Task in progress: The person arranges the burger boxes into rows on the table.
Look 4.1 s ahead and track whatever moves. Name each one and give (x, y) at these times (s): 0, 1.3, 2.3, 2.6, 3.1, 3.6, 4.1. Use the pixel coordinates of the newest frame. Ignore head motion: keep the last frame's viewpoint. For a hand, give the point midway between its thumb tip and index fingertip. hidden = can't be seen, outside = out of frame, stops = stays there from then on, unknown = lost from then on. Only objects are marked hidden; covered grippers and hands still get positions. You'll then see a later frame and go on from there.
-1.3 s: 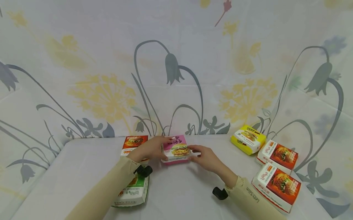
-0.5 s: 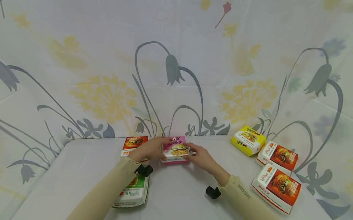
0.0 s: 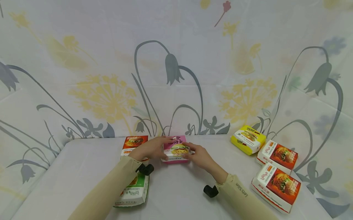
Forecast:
right hand: (184, 149) (183, 150) (186, 151) (187, 151) (188, 150) (192, 146) (206, 142)

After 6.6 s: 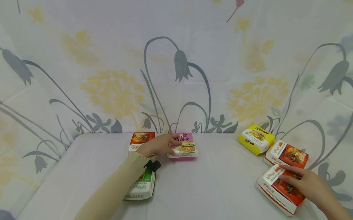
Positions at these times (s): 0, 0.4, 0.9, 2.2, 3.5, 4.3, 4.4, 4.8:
red and white burger box: (282, 189) (277, 189) (270, 189) (229, 187) (204, 185) (200, 183) stops
right hand: (279, 170) (277, 171) (276, 174) (238, 174) (212, 172) (208, 170) stops

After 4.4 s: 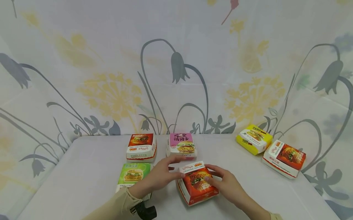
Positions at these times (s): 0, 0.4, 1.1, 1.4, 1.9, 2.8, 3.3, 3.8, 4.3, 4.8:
red and white burger box: (197, 183) (197, 183) (194, 183) (193, 184) (193, 184) (189, 184) (190, 184) (191, 184) (190, 186) (186, 185)
left hand: (188, 165) (189, 169) (187, 169) (189, 170) (188, 170) (185, 173) (184, 171) (184, 171) (186, 170) (181, 170)
right hand: (206, 171) (205, 170) (206, 173) (206, 174) (203, 168) (204, 175) (211, 182) (204, 168) (201, 171) (202, 174)

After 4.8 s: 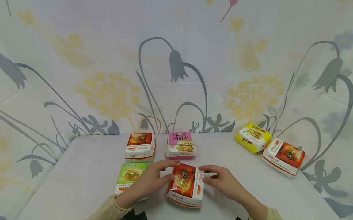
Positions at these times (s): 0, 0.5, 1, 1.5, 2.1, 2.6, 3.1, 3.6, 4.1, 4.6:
left hand: (180, 169) (178, 175) (182, 177) (183, 176) (182, 176) (184, 178) stops
right hand: (201, 173) (204, 179) (202, 182) (195, 178) (192, 179) (192, 181) unknown

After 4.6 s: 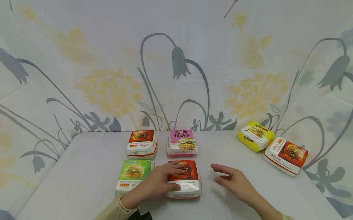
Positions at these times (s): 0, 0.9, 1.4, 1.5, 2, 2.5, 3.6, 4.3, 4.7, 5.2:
red and white burger box: (286, 156) (286, 156) (285, 156) (284, 156) (281, 160) (278, 164) (262, 167) (248, 168) (245, 168) (241, 169)
right hand: (213, 171) (290, 143) (294, 146) (293, 146) (290, 151) (286, 154) (266, 156) (249, 159) (246, 159) (242, 159)

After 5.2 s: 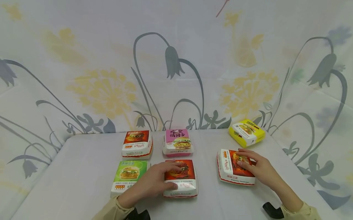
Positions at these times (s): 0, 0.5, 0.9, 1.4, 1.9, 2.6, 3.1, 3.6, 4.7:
red and white burger box: (236, 167) (235, 168) (232, 171) (232, 175) stops
left hand: (183, 177) (190, 166) (205, 160) (222, 162) (220, 161) (221, 163) (222, 164) (221, 163) (218, 164)
right hand: (237, 157) (236, 158) (233, 159) (232, 163) (232, 163) (240, 166) (244, 173) (243, 174) (242, 164)

